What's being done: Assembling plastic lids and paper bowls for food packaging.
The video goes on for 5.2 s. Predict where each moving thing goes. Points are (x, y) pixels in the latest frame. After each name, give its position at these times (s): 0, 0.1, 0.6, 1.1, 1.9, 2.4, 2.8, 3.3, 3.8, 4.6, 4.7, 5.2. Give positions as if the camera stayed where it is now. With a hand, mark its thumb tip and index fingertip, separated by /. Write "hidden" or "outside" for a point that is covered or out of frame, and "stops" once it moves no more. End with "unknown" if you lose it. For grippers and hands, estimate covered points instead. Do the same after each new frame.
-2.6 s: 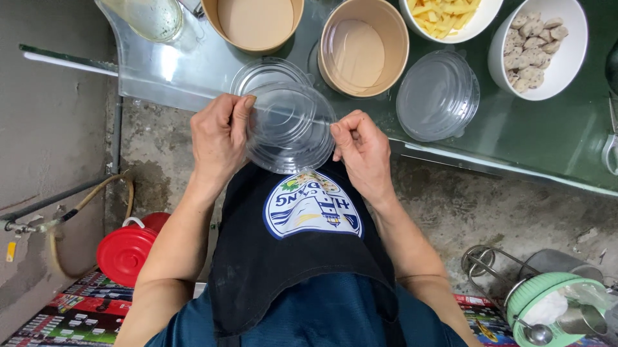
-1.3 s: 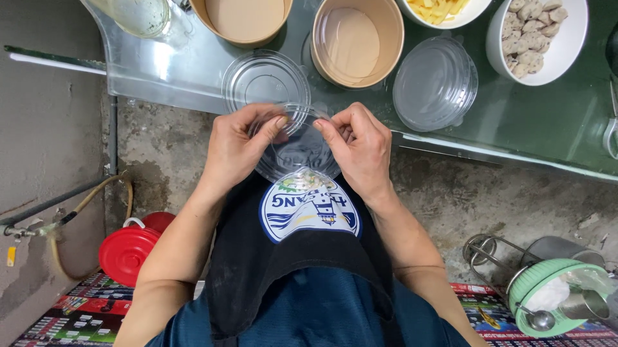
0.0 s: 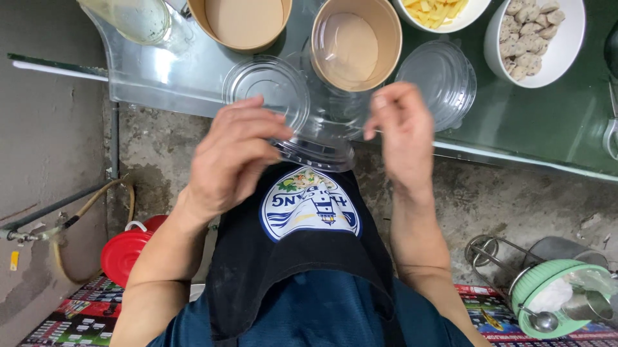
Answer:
clear plastic lid: (311, 149) (286, 152) (263, 101) (171, 43) (259, 7) (251, 8) (262, 12) (255, 11) (246, 22) (255, 37) (258, 37) (266, 22)
clear plastic lid: (343, 101) (358, 65) (363, 43) (360, 34) (373, 43) stops
brown paper bowl: (240, 13) (240, 13) (240, 13) (240, 13) (240, 13) (266, 11) (261, 18) (248, 21) (224, 13) (230, 11) (232, 13) (239, 15)
clear drinking glass: (133, 15) (133, 15) (133, 15) (133, 15) (133, 15) (133, 15) (133, 15) (133, 15) (133, 15) outside outside outside
left hand: (284, 161)/(274, 157) (249, 131)/(244, 135) (231, 72)/(217, 53) (159, 36)/outside (277, 67)/(271, 12) (261, 34)/outside (276, 51)/(247, 7) (260, 52)/(216, 8) (199, 56)/(121, 27) (201, 52)/(182, 35) (207, 52)/(182, 32) (230, 40)/(210, 7)
right hand: (371, 102)/(369, 104) (413, 81)/(410, 84) (428, 46)/(418, 54) (444, 52)/(434, 50) (351, 90)/(369, 73) outside outside outside (289, 3)/outside (285, 41)/(302, 9) (288, 40)/(306, 7) (300, 19)/outside

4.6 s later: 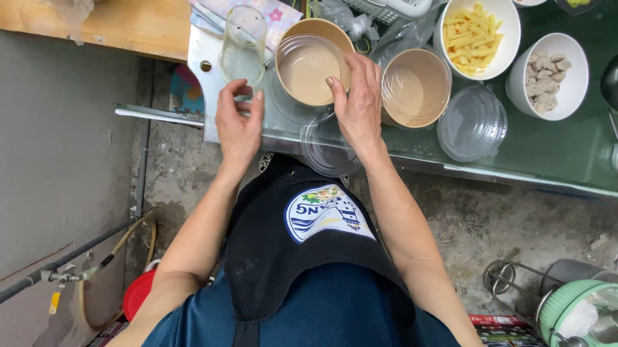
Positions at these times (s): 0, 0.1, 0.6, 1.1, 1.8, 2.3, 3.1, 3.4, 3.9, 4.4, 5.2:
clear plastic lid: (307, 79) (308, 79) (315, 68) (309, 67) (306, 72) (290, 99) (291, 99) (290, 95) (297, 79) (300, 72) (309, 67)
brown paper bowl: (315, 63) (315, 64) (317, 64) (313, 61) (310, 65) (290, 92) (291, 93) (291, 89) (301, 74) (306, 69) (325, 43)
clear drinking glass: (243, 46) (233, 51) (222, 47) stops
left hand: (259, 93)/(243, 80) (264, 92)/(244, 78) (286, 83)/(269, 58) (283, 75)/(270, 56) (270, 71)/(268, 57) (251, 96)/(255, 83) (252, 108)/(250, 103) (254, 107)/(254, 110) (267, 102)/(267, 109) (276, 102)/(279, 109) (276, 83)/(263, 67)
right hand: (331, 82)/(347, 57) (334, 80)/(349, 55) (342, 64)/(357, 41) (343, 56)/(350, 50) (341, 61)/(346, 61) (323, 80)/(323, 74) (330, 85)/(327, 92) (335, 83)/(330, 103) (336, 99)/(331, 103) (337, 92)/(333, 99) (349, 69)/(351, 58)

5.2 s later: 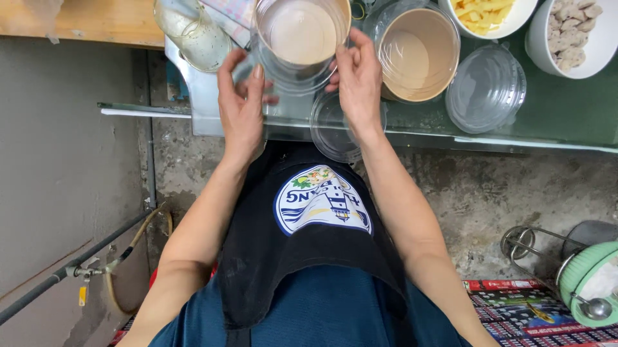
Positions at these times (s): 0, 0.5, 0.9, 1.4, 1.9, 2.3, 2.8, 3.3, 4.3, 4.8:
clear plastic lid: (295, 48) (280, 76) (285, 61) (288, 62) (284, 73) (282, 75) (284, 67) (283, 67) (284, 72) (283, 76)
brown paper bowl: (302, 23) (277, 58) (286, 55) (288, 62) (284, 74) (283, 76) (286, 57) (283, 68) (284, 73) (283, 77)
left hand: (259, 69)/(243, 52) (253, 86)/(232, 61) (259, 67)/(233, 40) (261, 62)/(239, 38) (258, 72)/(236, 47) (254, 73)/(229, 64) (258, 74)/(229, 51) (263, 69)/(235, 34) (258, 59)/(246, 29) (259, 61)/(247, 33)
right hand: (340, 47)/(343, 33) (326, 60)/(323, 54) (331, 40)/(330, 41) (331, 45)/(327, 47) (327, 48)/(321, 53) (331, 75)/(329, 76) (327, 82)/(327, 87) (327, 77)/(325, 77) (311, 36)/(313, 39) (304, 34)/(310, 37)

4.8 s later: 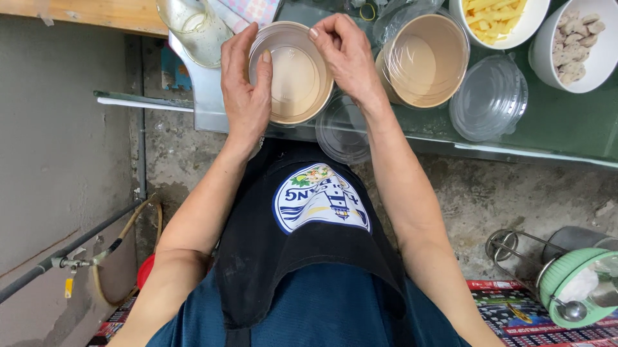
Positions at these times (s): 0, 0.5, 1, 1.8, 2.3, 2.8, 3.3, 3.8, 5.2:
clear plastic lid: (290, 72) (290, 77) (292, 78) (293, 76) (291, 82) (289, 84) (290, 74) (287, 46) (287, 59)
brown paper bowl: (290, 73) (289, 78) (291, 79) (293, 76) (291, 83) (290, 85) (290, 74) (289, 48) (315, 20)
left hand: (267, 56)/(256, 26) (270, 57)/(260, 29) (275, 57)/(265, 27) (266, 50)/(263, 28) (255, 55)/(261, 38) (246, 54)/(254, 39) (246, 77)/(247, 88) (251, 69)/(256, 76) (248, 92)/(259, 92)
right hand: (314, 30)/(319, 34) (309, 28)/(311, 34) (308, 31)/(310, 29) (313, 23)/(310, 25) (311, 30)/(310, 33) (324, 54)/(323, 60) (329, 46)/(328, 51) (333, 59)/(332, 54) (325, 93)/(328, 83)

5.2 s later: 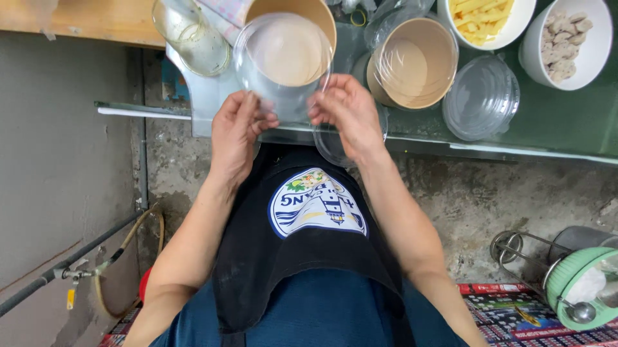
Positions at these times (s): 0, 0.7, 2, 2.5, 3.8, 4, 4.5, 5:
clear plastic lid: (283, 66) (308, 130) (335, 19) (310, 39) (299, 68) (298, 81) (312, 80) (307, 80)
clear drinking glass: (191, 37) (191, 37) outside outside outside stops
left hand: (247, 98)/(257, 98) (254, 133)/(261, 150) (223, 33)/outside (234, 34)/outside (244, 76)/(249, 53) (241, 85)/(245, 88) (230, 71)/(248, 91) (249, 61)/(265, 56)
right hand: (322, 97)/(324, 87) (363, 132)/(364, 137) (383, 30)/(386, 17) (358, 44)/(363, 36) (353, 62)/(355, 44) (356, 78)/(351, 71) (368, 80)/(363, 78) (342, 47)/(348, 17)

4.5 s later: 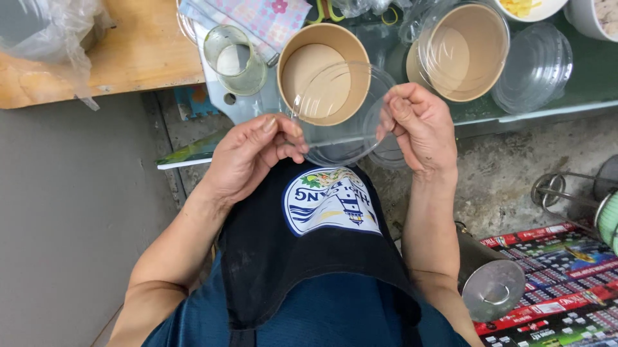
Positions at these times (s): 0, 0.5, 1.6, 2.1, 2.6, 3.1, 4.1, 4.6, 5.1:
clear plastic lid: (344, 114) (339, 114) (323, 75) (322, 72) (321, 116) (316, 141) (319, 141) stops
brown paper bowl: (323, 74) (323, 74) (322, 75) (322, 73) (321, 117) (315, 142) (319, 142) stops
left hand: (272, 125)/(290, 137) (285, 109)/(296, 100) (298, 104)/(273, 64) (297, 103)/(271, 64) (290, 118)/(279, 98) (292, 120)/(288, 109) (296, 108)/(293, 105) (293, 102)/(289, 106) (286, 121)/(284, 112)
right hand: (395, 101)/(388, 99) (367, 79)/(367, 50) (360, 58)/(365, 42) (362, 54)/(365, 29) (358, 104)/(362, 91) (349, 130)/(346, 114) (345, 110)/(347, 106) (344, 105)/(349, 106) (354, 124)/(352, 125)

